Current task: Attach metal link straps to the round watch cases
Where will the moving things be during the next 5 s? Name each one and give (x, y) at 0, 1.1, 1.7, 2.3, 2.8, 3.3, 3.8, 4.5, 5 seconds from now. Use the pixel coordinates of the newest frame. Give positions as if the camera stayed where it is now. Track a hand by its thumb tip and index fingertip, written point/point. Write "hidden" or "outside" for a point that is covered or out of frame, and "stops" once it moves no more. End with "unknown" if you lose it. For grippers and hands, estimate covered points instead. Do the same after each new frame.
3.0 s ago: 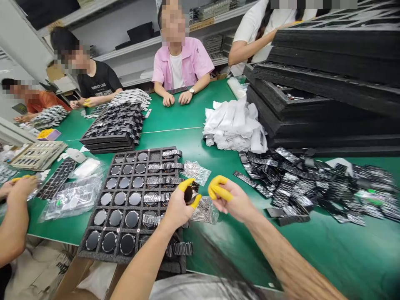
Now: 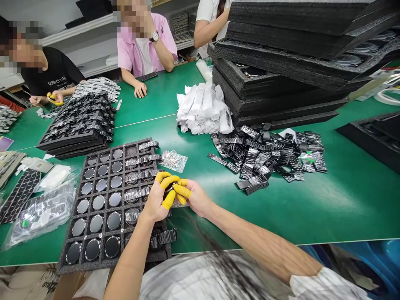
round black watch with metal link strap: (171, 189) (137, 150) (131, 149) (131, 153) stops
black metal link strap: (219, 160) (221, 148) (213, 155) (202, 175) (160, 181) (160, 181) (174, 185) (181, 177) (184, 174)
left hand: (174, 190)/(180, 179) (140, 148)/(140, 146) (131, 153)/(129, 150) (207, 187)/(213, 184) (160, 163)/(175, 165) (157, 162)/(176, 163) (177, 167)/(186, 170) (185, 175)/(188, 166) (184, 186)/(186, 166)
right hand: (173, 185)/(177, 194) (206, 157)/(208, 152) (211, 160)/(208, 159) unknown

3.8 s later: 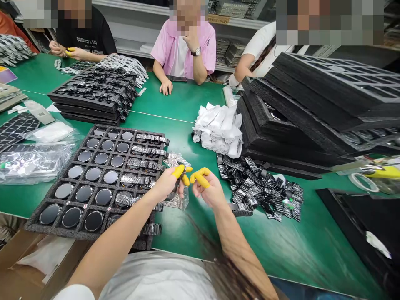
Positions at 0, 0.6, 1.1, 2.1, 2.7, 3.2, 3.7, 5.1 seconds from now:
black metal link strap: (179, 181) (188, 176) (190, 175) (186, 186) (206, 209) (202, 214) (195, 205) (200, 198)
round black watch case: (127, 136) (127, 136) (127, 136) (127, 136) (128, 130) (130, 123) (179, 176) (176, 177)
left hand: (187, 166)/(191, 173) (189, 176)/(193, 170) (184, 186)/(191, 170) (190, 169)/(204, 187) (135, 138)/(131, 133) (139, 122)/(137, 123) (172, 182)/(186, 171) (181, 179)/(182, 174)
right hand: (195, 174)/(196, 178) (197, 171)/(199, 172) (197, 169)/(203, 172) (198, 183)/(195, 175) (218, 184)/(208, 188) (188, 189)/(181, 190) (184, 181)/(177, 187) (187, 177)/(180, 183)

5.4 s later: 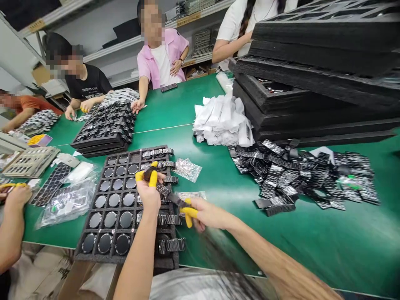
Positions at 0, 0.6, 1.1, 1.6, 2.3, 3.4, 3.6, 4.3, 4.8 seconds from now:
black metal link strap: (171, 196) (169, 195) (170, 195) (169, 196) (178, 196) (188, 204) (185, 197) (188, 199) (190, 201)
round black watch case: (149, 174) (162, 179) (162, 179) (162, 179) (177, 184) (184, 190) (181, 186) (186, 189) (187, 191)
left hand: (160, 170)/(154, 171) (178, 174)/(173, 177) (177, 175)/(171, 178) (177, 176)/(172, 180) (188, 188)/(183, 175) (192, 189)/(193, 185) (184, 186)/(187, 175) (178, 191)/(192, 178) (189, 191)/(195, 184)
right hand: (179, 209)/(183, 212) (200, 209)/(199, 206) (197, 204)/(198, 205) (199, 210)/(197, 210) (195, 184)/(198, 187) (200, 183)/(198, 182) (199, 183)/(194, 191) (189, 188)/(191, 196) (190, 187)/(192, 197)

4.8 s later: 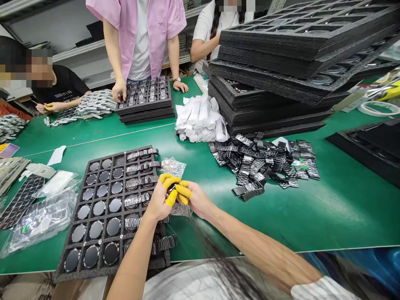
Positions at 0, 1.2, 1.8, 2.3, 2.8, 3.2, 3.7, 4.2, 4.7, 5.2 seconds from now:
black metal link strap: (176, 198) (176, 177) (123, 152) (120, 161) stops
round black watch case: (172, 189) (175, 177) (118, 157) (118, 162) stops
black metal link strap: hidden hidden (229, 151) (224, 149) (222, 166) (164, 183) (167, 187) (167, 192) (173, 193) (176, 194)
left hand: (176, 189)/(181, 182) (165, 180)/(166, 165) (118, 149)/(115, 147) (118, 154)/(114, 151) (160, 173)/(154, 161) (168, 173)/(175, 181) (176, 179)/(172, 180) (175, 178)/(170, 179) (178, 179)/(176, 180) (181, 180)/(181, 181)
right hand: (175, 185)/(179, 194) (183, 178)/(182, 182) (228, 154)/(232, 148) (230, 152)/(230, 149) (220, 165)/(223, 164) (196, 200)/(193, 195) (200, 198)/(198, 201) unknown

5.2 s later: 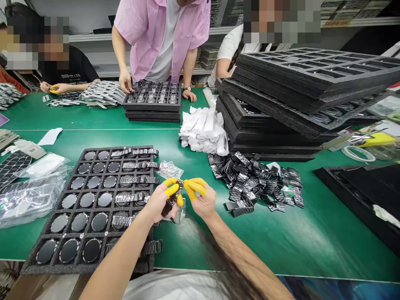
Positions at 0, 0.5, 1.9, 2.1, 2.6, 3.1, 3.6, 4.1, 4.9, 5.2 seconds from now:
black metal link strap: (173, 197) (171, 197) (196, 202) (201, 203) (187, 207) (182, 211) (182, 214) (182, 215) (167, 196) (172, 187)
round black watch case: (104, 155) (104, 155) hidden hidden (154, 173) (170, 188) (171, 188) (171, 191) (157, 180) (163, 187)
left hand: (181, 184)/(179, 185) (180, 184)/(177, 185) (114, 151)/(110, 148) (114, 150)/(110, 148) (156, 171)/(154, 168) (162, 195)/(179, 181) (166, 193)/(179, 181) (175, 193)/(181, 186) (163, 180)/(154, 176) (175, 188)/(168, 182)
right hand: (187, 185)/(183, 186) (189, 185)/(184, 187) (212, 183)/(204, 186) (212, 180)/(206, 188) (179, 186)/(175, 194) (172, 192)/(172, 200) (176, 187)/(175, 196) (175, 188)/(175, 197) (173, 195)/(175, 195) (178, 187)/(180, 190)

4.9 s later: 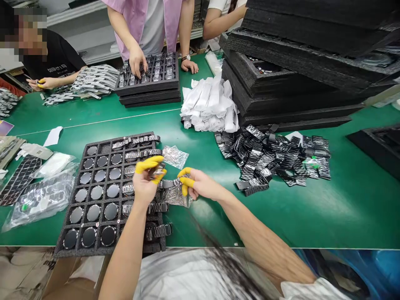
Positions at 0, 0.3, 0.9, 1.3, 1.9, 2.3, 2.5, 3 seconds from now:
black metal link strap: (170, 183) (175, 174) (163, 178) (175, 190) hidden hidden hidden hidden
round black watch case: (156, 170) (166, 175) (157, 168) (174, 177) (174, 178) (176, 179) (174, 180) (166, 174)
left hand: (163, 169)/(154, 165) (178, 175)/(171, 169) (170, 169)/(167, 167) (178, 182)/(179, 167) (168, 187)/(177, 165) (172, 186)/(179, 166) (183, 185)/(182, 170) (170, 175)/(174, 163)
right hand: (177, 182)/(180, 182) (182, 173)/(185, 175) (186, 195)/(184, 198) (186, 170)/(188, 170) (183, 168)/(187, 165) (183, 167)/(187, 168) (184, 169)/(188, 168) (187, 172)/(183, 178)

